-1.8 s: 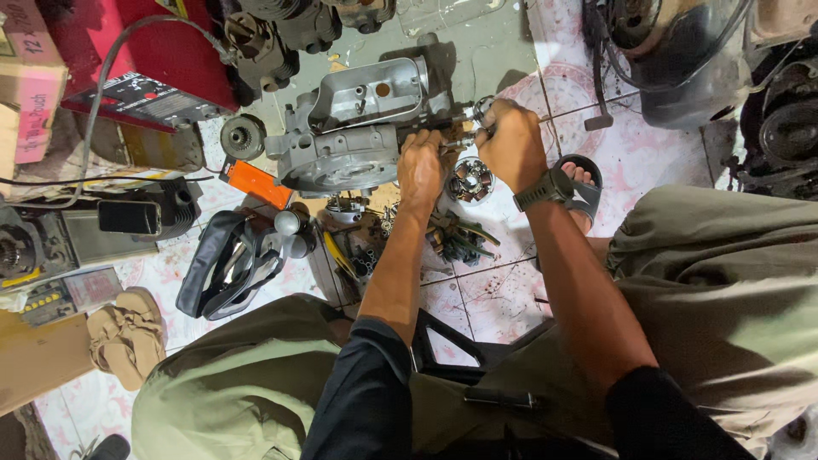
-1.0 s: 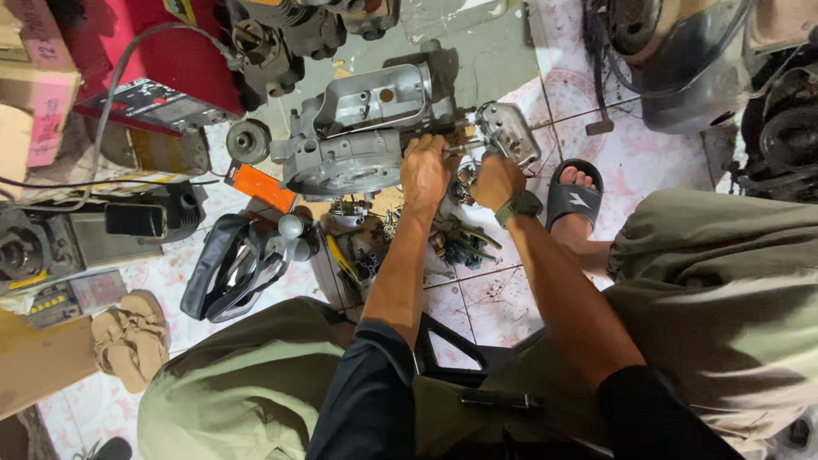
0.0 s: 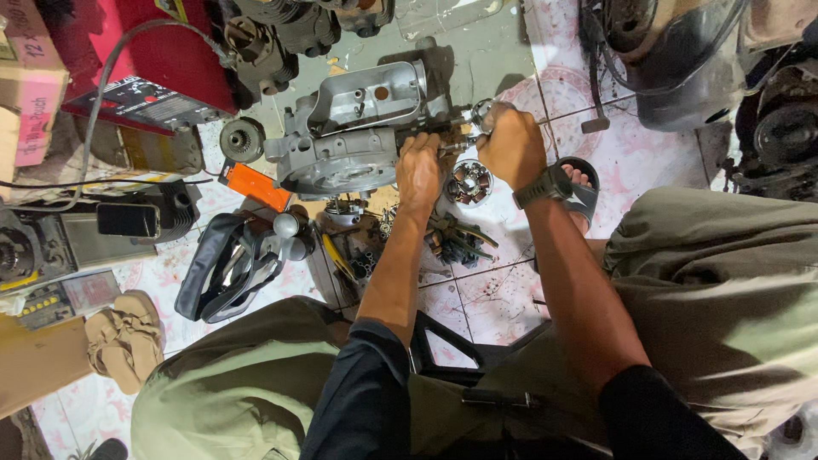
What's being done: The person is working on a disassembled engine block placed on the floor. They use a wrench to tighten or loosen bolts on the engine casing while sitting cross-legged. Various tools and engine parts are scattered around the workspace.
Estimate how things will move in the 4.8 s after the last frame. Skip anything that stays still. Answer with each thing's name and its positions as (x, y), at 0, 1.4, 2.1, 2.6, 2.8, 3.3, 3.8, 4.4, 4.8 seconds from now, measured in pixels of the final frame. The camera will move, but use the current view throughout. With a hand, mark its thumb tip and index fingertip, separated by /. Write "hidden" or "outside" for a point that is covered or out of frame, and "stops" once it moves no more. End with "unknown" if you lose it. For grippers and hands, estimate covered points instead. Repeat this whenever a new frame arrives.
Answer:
silver metal wrench: (478, 125) (490, 134) stops
right hand: (488, 133)/(486, 127) (474, 138)/(476, 154) (471, 136)/(472, 150) stops

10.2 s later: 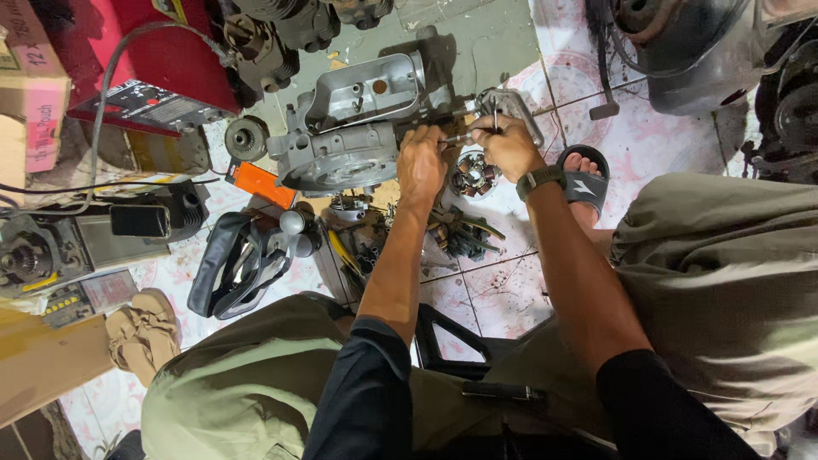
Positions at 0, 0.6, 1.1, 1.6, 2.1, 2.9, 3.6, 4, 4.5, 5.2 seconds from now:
silver metal wrench: (495, 120) (496, 121) (493, 143) (435, 198) hidden hidden (482, 147) (477, 142) (467, 135) (456, 128)
left hand: (446, 144)/(441, 144) (443, 145)/(441, 144) (435, 170)/(441, 142) (368, 210)/(379, 199) (343, 231)/(351, 222) (384, 222)/(388, 218) (443, 154)/(443, 135) (454, 149)/(455, 134) (450, 144)/(453, 133) (447, 142)/(450, 134)
right hand: (474, 129)/(471, 124) (478, 127)/(476, 137) (470, 160)/(468, 154) (424, 213)/(424, 207) (397, 216)/(402, 211) (442, 206)/(443, 200) (484, 155)/(482, 147) (485, 147)/(481, 141) (477, 134)/(478, 133) (467, 117)/(466, 119)

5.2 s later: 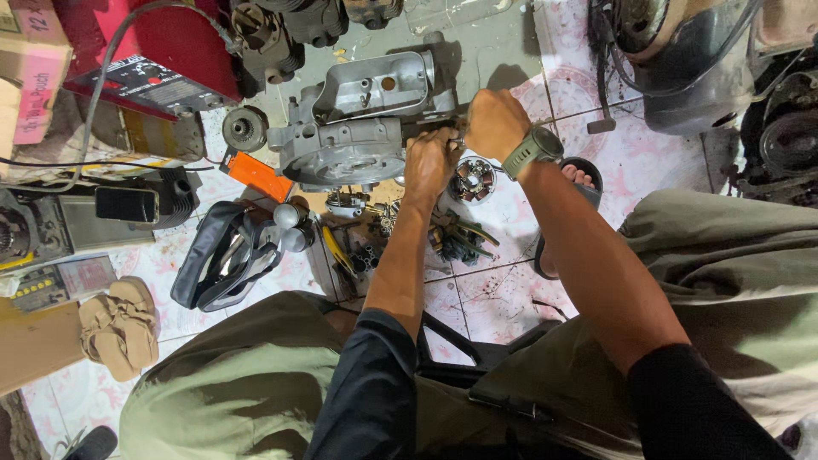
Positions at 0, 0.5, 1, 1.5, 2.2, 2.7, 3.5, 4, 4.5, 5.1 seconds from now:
silver metal wrench: (463, 133) (465, 138) (465, 149) (466, 159) (467, 154) (468, 145) (470, 121) (476, 109) (476, 106) (481, 147)
right hand: (474, 123)/(473, 125) (480, 140)/(487, 142) (478, 155)/(481, 157) (469, 187)/(478, 167) (472, 162)/(474, 159) (474, 155)/(476, 145) (479, 109)/(483, 100) (476, 101)/(490, 89) (476, 91)/(481, 85) (478, 149)/(482, 141)

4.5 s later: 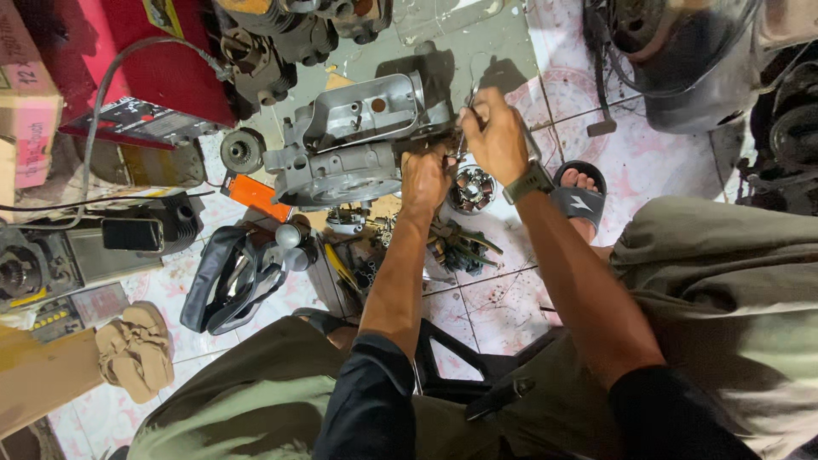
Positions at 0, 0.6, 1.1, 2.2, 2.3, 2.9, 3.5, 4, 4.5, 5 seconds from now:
silver metal wrench: (465, 125) (473, 167) (462, 185) (468, 160) (468, 154) (464, 138) (462, 119) (464, 152) (470, 175) (467, 178)
right hand: (465, 111)/(469, 104) (470, 169)/(474, 162) (471, 200)/(477, 193) (473, 165)/(471, 156) (472, 158)/(471, 149) (468, 127)/(471, 117) (464, 122)/(466, 93) (472, 143)/(476, 142) (481, 181)/(479, 179) (474, 198)/(481, 194)

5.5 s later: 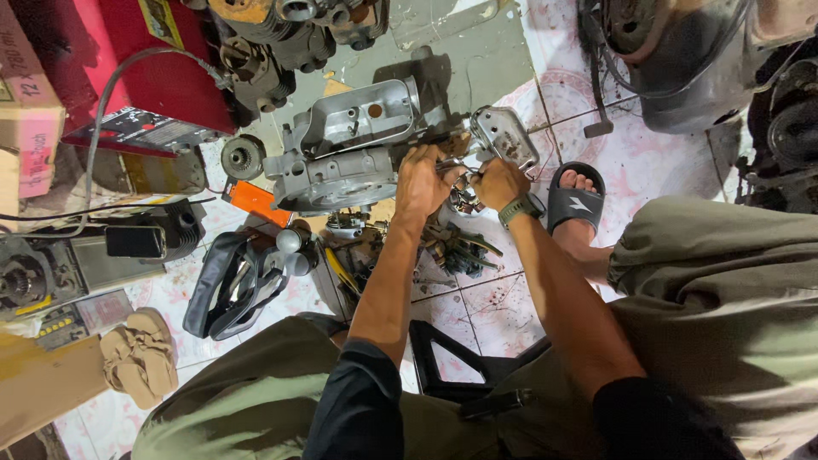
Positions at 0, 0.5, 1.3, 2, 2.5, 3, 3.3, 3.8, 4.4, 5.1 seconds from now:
silver metal wrench: (463, 169) (464, 155) (464, 153) (472, 122) (470, 161) (468, 179) (467, 180) (466, 165) (464, 153) (467, 120)
right hand: (477, 177)/(482, 173) (478, 157)/(475, 147) (474, 151)/(468, 142) (466, 116)/(486, 98) (466, 164)/(463, 156) (482, 205)/(480, 205) (478, 205)/(479, 202) (484, 174)/(482, 166) (481, 149)/(479, 136) (464, 115)/(485, 90)

